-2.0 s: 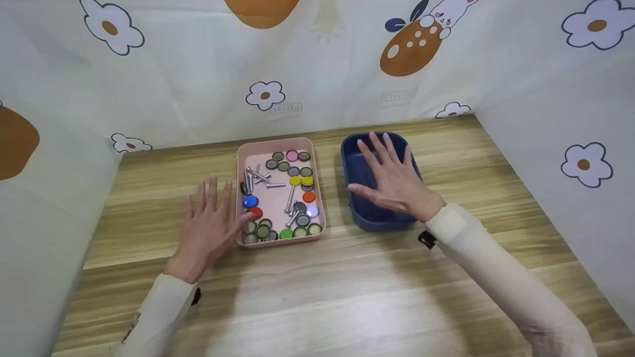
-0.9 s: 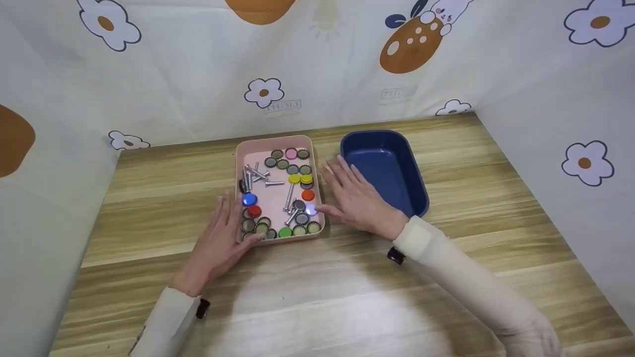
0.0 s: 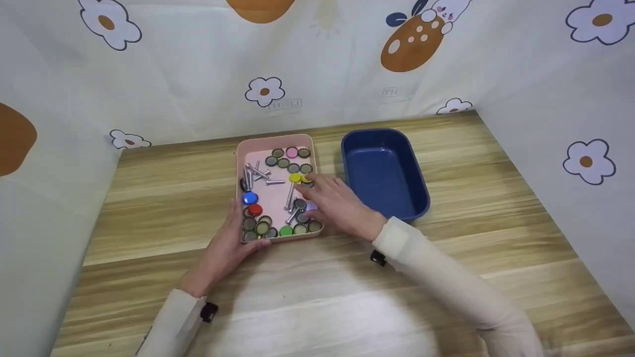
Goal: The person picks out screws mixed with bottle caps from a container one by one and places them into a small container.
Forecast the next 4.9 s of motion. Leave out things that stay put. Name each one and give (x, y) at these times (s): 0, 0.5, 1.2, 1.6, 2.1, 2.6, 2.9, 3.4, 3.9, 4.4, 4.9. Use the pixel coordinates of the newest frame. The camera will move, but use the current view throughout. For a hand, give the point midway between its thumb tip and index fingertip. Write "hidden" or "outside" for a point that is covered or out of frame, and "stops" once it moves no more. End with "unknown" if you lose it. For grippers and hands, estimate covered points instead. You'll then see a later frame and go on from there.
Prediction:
medium silver screw: (293, 216) (293, 216) (293, 216) (293, 216) (291, 216) (290, 216) (290, 216) (295, 211) (305, 197) (323, 180) (337, 161)
right hand: (296, 203) (296, 208) (293, 210) (292, 207) (292, 205) (293, 204) (295, 205) (300, 201) (308, 192) (327, 179) (341, 164)

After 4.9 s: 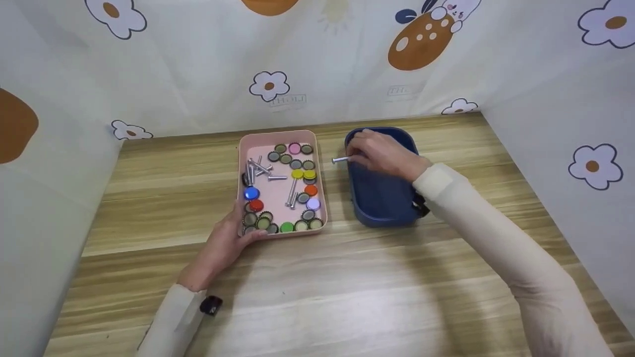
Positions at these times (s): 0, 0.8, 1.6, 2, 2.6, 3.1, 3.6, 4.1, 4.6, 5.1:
medium silver screw: (341, 159) (364, 147) (369, 151) stops
right hand: (345, 162) (368, 149) (375, 151) (378, 156) (378, 152) (380, 150) (376, 149) (362, 147) (352, 151) (330, 158)

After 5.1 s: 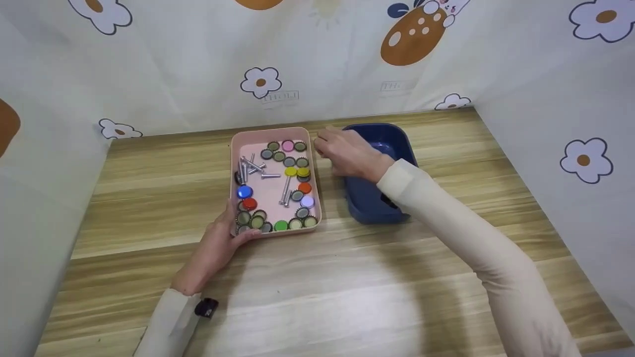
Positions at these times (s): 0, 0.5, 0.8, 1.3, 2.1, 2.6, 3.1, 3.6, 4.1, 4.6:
long silver screw: (285, 190) (285, 190) (285, 190) (285, 190) (285, 190) (286, 192) (280, 192) (278, 188) (281, 182) (292, 168)
right hand: (323, 155) (296, 156) (288, 158) (282, 166) (279, 179) (281, 182) (280, 182) (281, 178) (289, 175) (296, 164)

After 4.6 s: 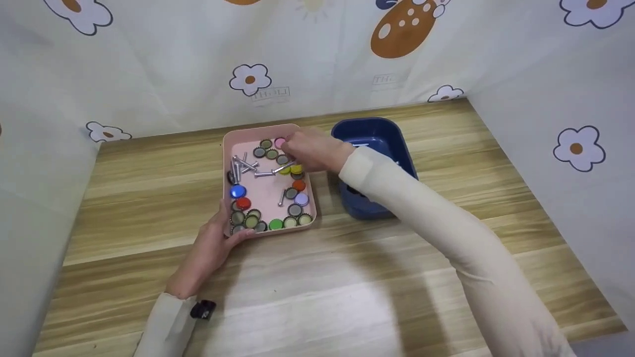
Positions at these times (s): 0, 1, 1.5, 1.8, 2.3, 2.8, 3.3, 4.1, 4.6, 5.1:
long silver screw: (284, 167) (332, 150) (349, 148) (355, 145) (360, 146) (362, 147) stops
right hand: (289, 162) (340, 149) (356, 147) (363, 146) (366, 144) (369, 143) (369, 145) (371, 148) (372, 146) (370, 142)

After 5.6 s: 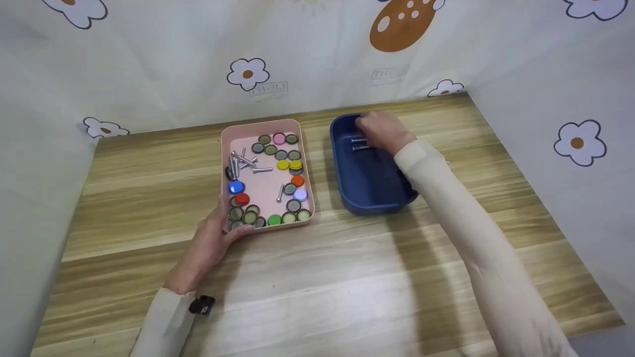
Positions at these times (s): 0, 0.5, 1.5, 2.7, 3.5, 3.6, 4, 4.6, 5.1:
right hand: (363, 134) (352, 133) (320, 144) (284, 176) (277, 185) (278, 185) (276, 185) (274, 192) (273, 195)

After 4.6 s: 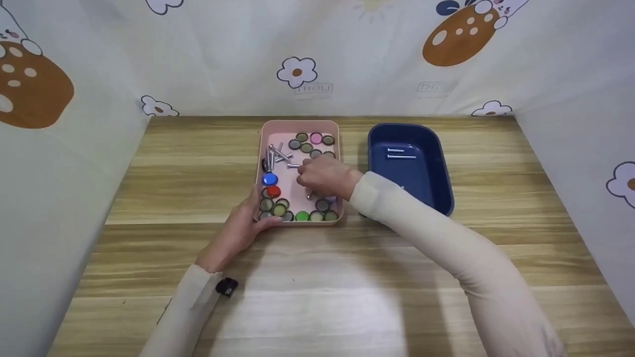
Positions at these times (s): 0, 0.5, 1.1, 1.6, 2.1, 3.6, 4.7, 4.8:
short silver screw: (310, 192) (307, 193) (307, 194) (304, 193) (306, 183) (353, 162) (387, 157) (389, 157)
right hand: (305, 189) (304, 192) (305, 191) (300, 187) (308, 179) (356, 160) (386, 160) (388, 160)

